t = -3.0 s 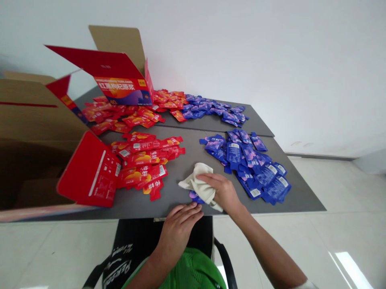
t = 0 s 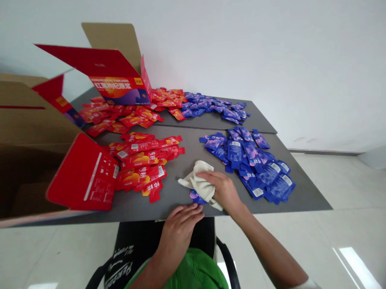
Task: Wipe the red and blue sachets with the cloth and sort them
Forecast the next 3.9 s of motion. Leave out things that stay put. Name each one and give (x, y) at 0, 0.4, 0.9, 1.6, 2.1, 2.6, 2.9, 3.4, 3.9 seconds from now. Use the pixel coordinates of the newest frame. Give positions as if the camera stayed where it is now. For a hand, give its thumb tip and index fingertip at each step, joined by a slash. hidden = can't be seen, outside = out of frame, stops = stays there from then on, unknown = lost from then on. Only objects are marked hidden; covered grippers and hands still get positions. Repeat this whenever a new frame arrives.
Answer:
white cloth: (200, 181) (201, 200) (216, 176) (243, 212) (247, 219) (236, 209) (235, 210) (233, 208) (238, 212)
blue sachet: (197, 195) (204, 177) (201, 187) (203, 183) (222, 139) (225, 137) stops
blue sachet with barcode: (235, 153) (235, 153) (235, 153) (235, 153) (235, 153) (235, 153) (235, 153) (235, 153) (217, 165)
left hand: (196, 216)/(206, 216) (196, 216)/(206, 217) (199, 213)/(205, 207) (204, 187)/(200, 175) (226, 131)/(225, 137) (233, 137)/(228, 138) (231, 141)/(225, 142) (224, 141)/(219, 140) (217, 168)/(209, 162)
right hand: (204, 184)/(195, 175) (207, 201)/(197, 191) (220, 173)/(215, 161) (242, 208)/(240, 195) (246, 217)/(245, 204) (243, 210)/(232, 203) (242, 215)/(232, 202) stops

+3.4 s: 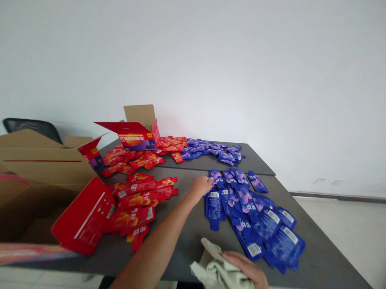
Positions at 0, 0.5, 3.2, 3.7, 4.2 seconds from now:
white cloth: (218, 269) (223, 276) hidden hidden hidden
blue sachet: (190, 156) (190, 156) (196, 155) (190, 151) (199, 203)
blue sachet with barcode: (214, 207) (207, 210) (213, 214) stops
left hand: (215, 183)/(211, 181) (206, 212)/(200, 205) (193, 156)/(190, 153) (195, 155)/(191, 152) (190, 201)/(190, 196)

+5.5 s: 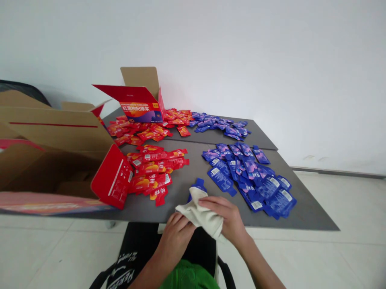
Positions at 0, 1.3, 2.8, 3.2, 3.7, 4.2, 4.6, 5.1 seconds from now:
white cloth: (201, 213) (195, 202) (196, 202) (197, 181) (196, 197) (195, 215) (199, 182) (232, 220)
blue sachet: (197, 189) hidden (198, 183) (195, 201) (193, 208) (197, 190) (196, 200) (199, 201)
left hand: (196, 224)/(201, 224) (193, 225)/(198, 224) (192, 224)/(198, 224) (192, 224)/(199, 220) (191, 224)/(199, 222) (191, 224)/(196, 228) (194, 224)/(199, 220) (202, 189)/(195, 178)
right hand: (207, 213)/(200, 203) (201, 204)/(191, 196) (201, 202)/(191, 192) (203, 184)/(193, 175) (201, 199)/(191, 189) (202, 215)/(190, 204) (204, 183)/(196, 173) (233, 215)/(233, 204)

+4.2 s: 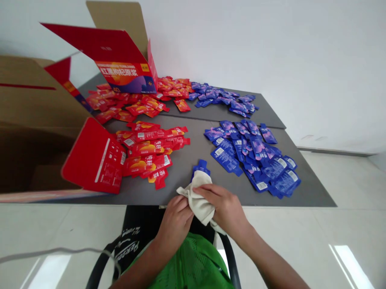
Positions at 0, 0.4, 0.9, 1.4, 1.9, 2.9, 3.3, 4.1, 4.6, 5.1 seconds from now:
white cloth: (200, 198) (203, 164) (239, 203) (239, 206) (238, 204) (202, 163) (195, 169) (198, 165) (196, 158) (195, 158)
blue sachet: (201, 172) (200, 183) (202, 182) (202, 179) (196, 175) (194, 176) (193, 181) (193, 179) (194, 176) (194, 175)
left hand: (195, 206)/(201, 210) (198, 207)/(204, 203) (206, 171)/(198, 160) (208, 164)/(204, 168) (198, 206)/(205, 198) (199, 206)/(205, 200) (197, 205)/(204, 200) stops
right hand: (207, 197)/(194, 187) (209, 165)/(199, 154) (240, 198)/(241, 187) (241, 203)/(240, 192) (240, 201)/(240, 189) (204, 164)/(194, 154) (199, 170)/(187, 163) (203, 166)/(190, 157) (203, 160)/(190, 152) (201, 161)/(190, 152)

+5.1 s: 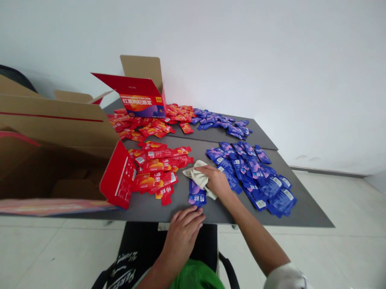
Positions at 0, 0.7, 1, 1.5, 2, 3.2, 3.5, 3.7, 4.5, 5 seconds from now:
white cloth: (198, 176) (202, 183) (198, 196) (198, 207) (201, 193) (200, 177) (197, 206) (198, 183) (234, 221) (238, 227)
blue sachet: (197, 193) (197, 195) (195, 180) (197, 183) (194, 194) (196, 192) (197, 182) (196, 196) (200, 189) (202, 189)
left hand: (199, 223)/(207, 217) (199, 223)/(207, 217) (199, 223)/(206, 220) (199, 224)/(205, 222) (199, 223)/(206, 219) (198, 222)/(207, 217) (196, 225)/(205, 223) (197, 224)/(206, 217) (201, 190)/(192, 175) (205, 191)/(202, 189)
right hand: (204, 179)/(194, 171) (206, 183)/(196, 173) (203, 199)/(192, 190) (205, 206)/(193, 196) (205, 193)/(194, 183) (205, 178)/(196, 169) (204, 206)/(192, 196) (203, 185)/(194, 176) (235, 216)/(233, 204) (240, 225)/(234, 211)

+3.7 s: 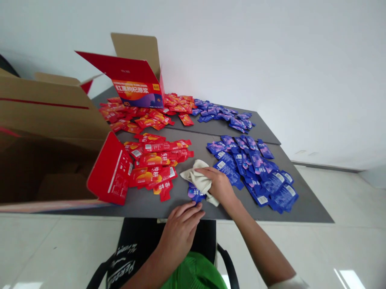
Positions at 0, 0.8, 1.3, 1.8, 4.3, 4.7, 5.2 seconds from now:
white cloth: (198, 178) (236, 217) (240, 225) (240, 231) hidden hidden hidden
blue sachet: (195, 191) (200, 184) (202, 184) (235, 156) hidden hidden hidden
red sachet: (186, 120) (186, 120) (186, 120) (186, 120) hidden hidden (200, 115)
left hand: (196, 219)/(206, 213) (201, 185)/(192, 169) (205, 186)/(202, 184) (236, 149)/(233, 158) (199, 121)/(194, 116) (197, 120)/(192, 116) (204, 120)/(199, 116)
right hand: (203, 180)/(194, 171) (237, 212)/(235, 200) (242, 223)/(236, 208) (244, 231)/(232, 216) unknown

